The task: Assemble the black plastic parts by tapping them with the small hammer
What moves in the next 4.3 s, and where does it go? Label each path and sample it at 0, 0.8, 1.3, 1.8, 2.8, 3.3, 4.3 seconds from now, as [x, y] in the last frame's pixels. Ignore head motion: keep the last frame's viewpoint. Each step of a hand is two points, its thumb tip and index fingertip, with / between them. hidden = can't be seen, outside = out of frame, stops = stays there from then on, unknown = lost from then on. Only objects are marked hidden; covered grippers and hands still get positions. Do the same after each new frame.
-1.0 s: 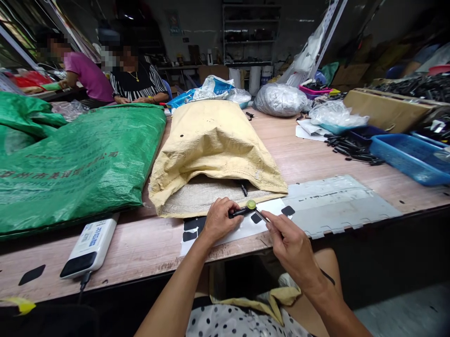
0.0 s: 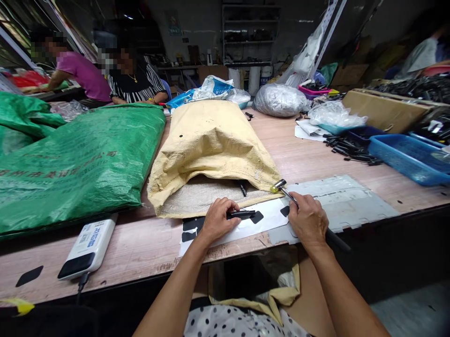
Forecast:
small hammer with yellow tip: [304, 210] [305, 211] [304, 210] [304, 211] [265, 231] [274, 231] [301, 211]
black plastic part: [243, 189] [243, 189] [239, 185] [237, 204] [239, 214] stops
left hand: [237, 218]/[238, 213] [246, 284]/[249, 271] [249, 185]/[240, 191] [239, 209]/[237, 207] [241, 218]/[239, 214] [240, 218]/[240, 213] [241, 214]/[244, 210]
right hand: [293, 202]/[290, 194] [293, 202]/[290, 193] [293, 202]/[290, 193] [293, 202]/[291, 194] [265, 229]/[253, 212] [271, 226]/[258, 210] [290, 202]/[285, 193]

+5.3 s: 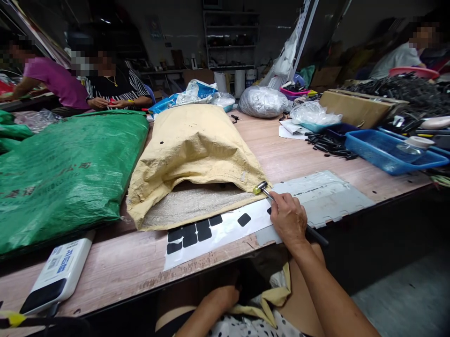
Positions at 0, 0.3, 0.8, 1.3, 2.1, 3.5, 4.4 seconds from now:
small hammer with yellow tip: [285, 210] [286, 209] [285, 210] [285, 211] [254, 236] [291, 207] [291, 206]
left hand: [244, 290]/[244, 278] [250, 226]/[251, 237] [222, 189]/[217, 191] [225, 223]/[226, 218] [225, 221]/[227, 219] [225, 222]/[225, 217] [248, 304]/[249, 293]
right hand: [276, 202]/[271, 193] [275, 202]/[271, 193] [275, 201]/[271, 193] [274, 201]/[271, 192] [252, 232]/[236, 216] [279, 198]/[276, 190] [279, 198]/[276, 190]

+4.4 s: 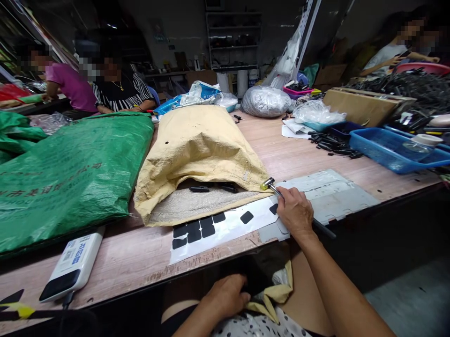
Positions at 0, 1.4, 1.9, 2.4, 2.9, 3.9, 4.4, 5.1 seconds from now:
small hammer with yellow tip: [293, 205] [288, 202] [252, 228] [260, 229] [291, 207] stops
black plastic part: [200, 189] [232, 214] [228, 214] [230, 214] [232, 215] [235, 215] hidden hidden
left hand: [251, 300]/[252, 289] [232, 218]/[230, 213] [233, 218]/[227, 217] [231, 218]/[230, 214] [228, 222]/[230, 214] [233, 220]/[232, 217] [253, 291]/[254, 291] [251, 239]/[252, 241]
right hand: [282, 196]/[278, 189] [281, 197]/[276, 185] [249, 224]/[236, 208] [256, 223]/[243, 208] [280, 198]/[275, 189] stops

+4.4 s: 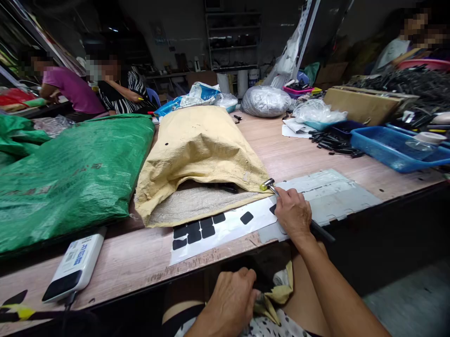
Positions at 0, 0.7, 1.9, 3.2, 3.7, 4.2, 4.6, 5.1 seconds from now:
small hammer with yellow tip: [292, 206] [292, 206] [291, 206] [259, 231] [287, 207] stops
black plastic part: [229, 188] [229, 188] [226, 215] [224, 214] [226, 215] [226, 215] [253, 293] hidden
left hand: [253, 292]/[254, 291] [249, 240]/[251, 241] [228, 218]/[227, 212] [227, 218]/[227, 216] [221, 221]/[227, 214] [229, 219]/[227, 213] [252, 296]/[252, 291] [263, 308]/[263, 293]
right hand: [280, 198]/[276, 189] [280, 198]/[276, 188] [280, 197]/[276, 189] [254, 223]/[242, 210] [279, 200]/[274, 191] stops

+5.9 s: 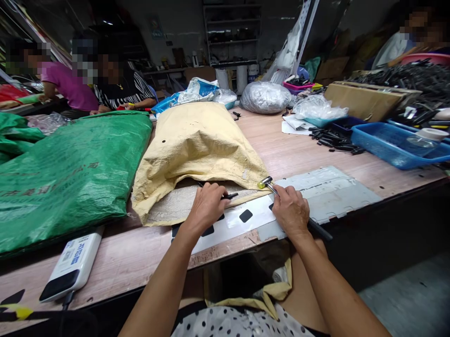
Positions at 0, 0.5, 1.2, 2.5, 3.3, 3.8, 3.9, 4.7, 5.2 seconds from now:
small hammer with yellow tip: [290, 205] [290, 205] [252, 228] [290, 203] stops
black plastic part: [228, 197] [227, 213] [225, 213] [229, 215] [254, 275] hidden hidden hidden hidden
black plastic part: hidden [202, 185] [202, 185] [202, 185] [202, 185] [202, 185] [202, 185] [201, 189] [228, 212]
left hand: [228, 200]/[228, 199] [227, 217]/[226, 213] [227, 216]/[228, 213] [229, 221]/[227, 216] [251, 277]/[252, 271] [253, 297]/[255, 286] [256, 282]/[258, 278] [203, 194]/[201, 195] [229, 216]/[228, 213]
right hand: [278, 195]/[274, 187] [278, 195]/[274, 187] [248, 222]/[236, 208] [277, 194]/[274, 187] stops

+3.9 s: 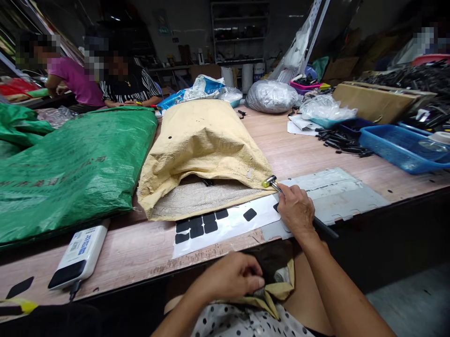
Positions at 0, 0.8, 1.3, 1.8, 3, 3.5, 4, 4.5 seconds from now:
small hammer with yellow tip: [295, 203] [294, 205] [294, 204] [260, 223] [293, 203] stops
black plastic part: [207, 182] [205, 187] [232, 210] [229, 211] [231, 212] [242, 239] hidden hidden
left hand: [259, 280]/[260, 277] [207, 191]/[204, 192] [232, 214]/[232, 211] [230, 215]/[232, 211] [229, 217]/[230, 212] [242, 249]/[244, 242] [245, 286]/[248, 274] [217, 189]/[222, 183]
right hand: [282, 194]/[279, 186] [282, 194]/[279, 186] [282, 194]/[279, 186] [258, 214]/[247, 203] [280, 193]/[274, 186] stops

